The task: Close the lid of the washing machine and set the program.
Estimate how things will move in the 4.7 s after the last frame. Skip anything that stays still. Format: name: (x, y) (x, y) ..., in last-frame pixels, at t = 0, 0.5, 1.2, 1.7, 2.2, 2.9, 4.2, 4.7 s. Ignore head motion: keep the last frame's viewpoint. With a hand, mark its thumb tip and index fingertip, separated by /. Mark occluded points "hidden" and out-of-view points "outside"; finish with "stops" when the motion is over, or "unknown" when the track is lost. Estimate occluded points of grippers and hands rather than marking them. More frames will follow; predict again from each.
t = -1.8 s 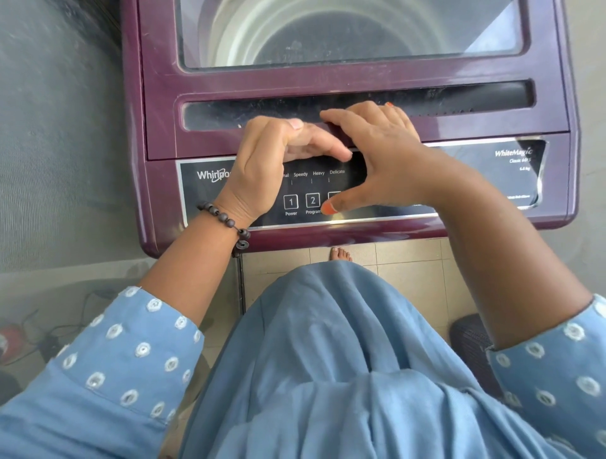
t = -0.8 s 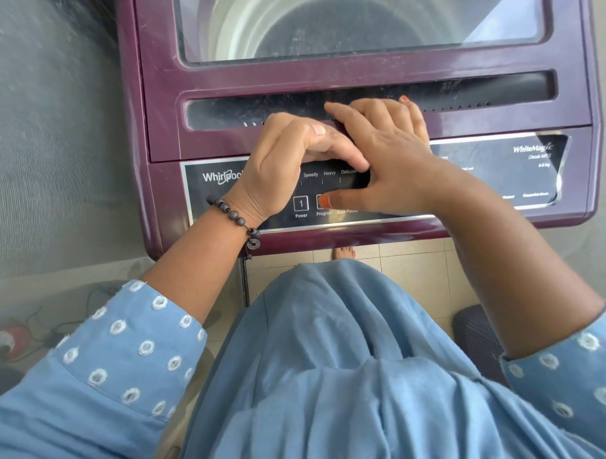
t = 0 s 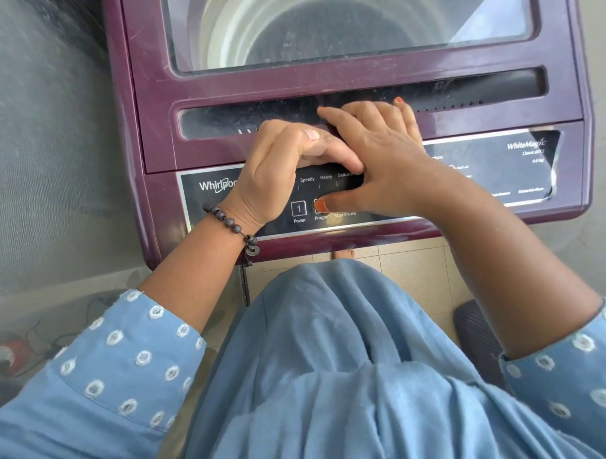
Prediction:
left hand: (309, 139)/(361, 154) (313, 142)/(366, 156) (330, 144)/(385, 156) (332, 142)/(385, 154) (341, 139)/(398, 158) (336, 135)/(391, 152) (435, 120)/(491, 133) (436, 121)/(487, 136)
right hand: (313, 204)/(321, 103) (317, 206)/(323, 102) (330, 205)/(335, 105) (356, 196)/(339, 105) (357, 202)/(350, 105) (392, 175)/(382, 104) (446, 162)/(443, 96) (438, 163)/(439, 99)

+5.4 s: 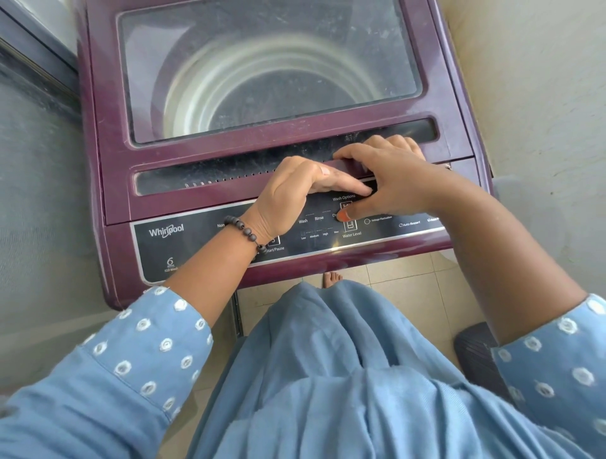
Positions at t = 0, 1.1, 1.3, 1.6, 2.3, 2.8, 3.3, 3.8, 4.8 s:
left hand: (318, 173)/(362, 186) (216, 198)/(254, 203) (215, 198)/(252, 204) (222, 202)/(257, 205) (226, 204)/(269, 209) (235, 201)/(284, 212) (247, 198)/(297, 205) (255, 197)/(306, 201) (249, 198)/(293, 201)
right hand: (335, 215)/(332, 152) (217, 239)/(229, 154) (217, 243)/(229, 157) (219, 242)/(229, 158) (229, 239)/(242, 168) (264, 232)/(260, 172) (276, 228)/(269, 169) (277, 243)/(274, 165) (271, 241)/(267, 154)

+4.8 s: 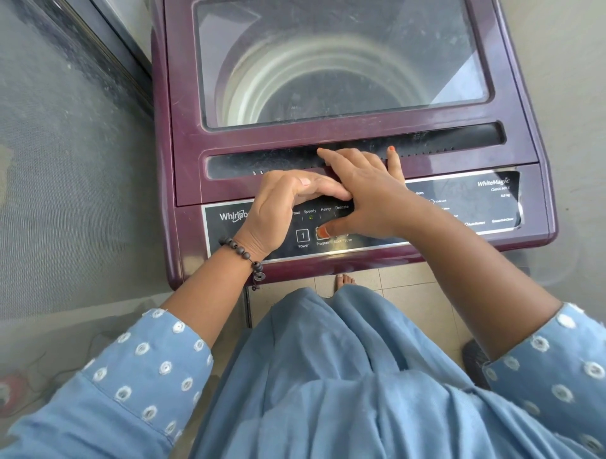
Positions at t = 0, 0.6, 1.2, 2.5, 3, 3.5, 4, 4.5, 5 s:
left hand: (304, 182)/(350, 188) (299, 174)/(343, 183) (391, 160)/(432, 178) (396, 162)/(440, 172) (400, 162)/(438, 176) (337, 158)/(379, 174) (296, 186)/(343, 193) stops
right hand: (317, 228)/(318, 142) (333, 216)/(323, 152) (410, 205)/(402, 147) (388, 202)/(379, 154) (388, 200)/(378, 154) (364, 214)/(360, 150) (308, 237)/(309, 158) (309, 232)/(308, 156) (309, 231)/(308, 155)

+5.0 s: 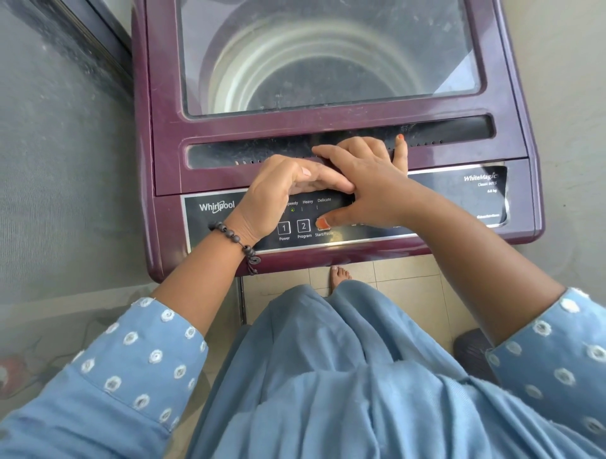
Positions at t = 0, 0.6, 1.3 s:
left hand: (304, 173)/(352, 180) (302, 176)/(349, 178) (296, 159)/(326, 163)
right hand: (314, 220)/(314, 143) (314, 214)/(319, 140) (352, 179)/(332, 155)

